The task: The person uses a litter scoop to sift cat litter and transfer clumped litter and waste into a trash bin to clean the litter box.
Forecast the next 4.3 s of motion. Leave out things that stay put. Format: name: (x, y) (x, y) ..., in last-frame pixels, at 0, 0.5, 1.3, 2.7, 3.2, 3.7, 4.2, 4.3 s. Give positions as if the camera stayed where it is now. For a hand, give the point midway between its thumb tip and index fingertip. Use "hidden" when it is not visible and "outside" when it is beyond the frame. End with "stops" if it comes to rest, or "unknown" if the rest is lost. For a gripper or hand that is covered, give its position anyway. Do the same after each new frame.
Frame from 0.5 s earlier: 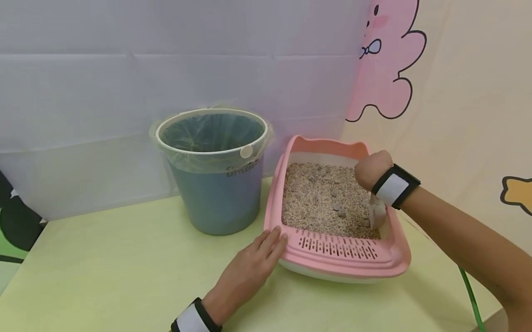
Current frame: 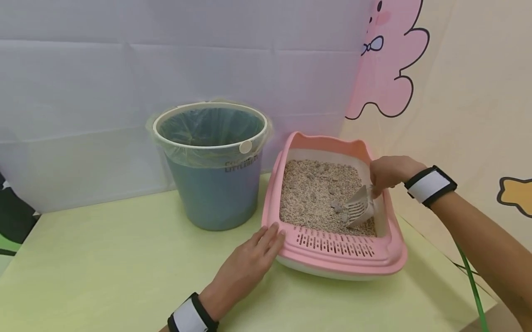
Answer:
white slotted litter scoop: (362, 205) (351, 200) (299, 199) (324, 146) (321, 156) (349, 178) (317, 130) hidden
right hand: (369, 193) (358, 189) (310, 194) (333, 164) (336, 168) (361, 180) (340, 140) unknown

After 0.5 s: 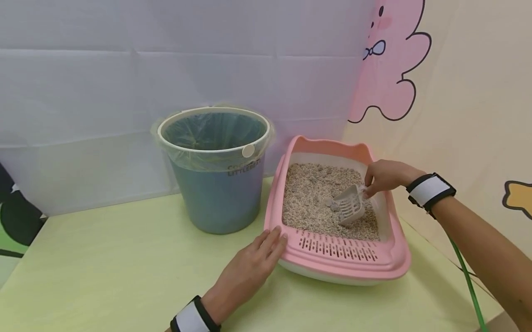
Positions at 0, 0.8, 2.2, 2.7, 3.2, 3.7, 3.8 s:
white slotted litter scoop: (353, 203) (302, 203) (326, 150) (323, 159) (352, 181) (319, 134) hidden
right hand: (361, 193) (313, 197) (335, 168) (339, 171) (364, 183) (342, 143) unknown

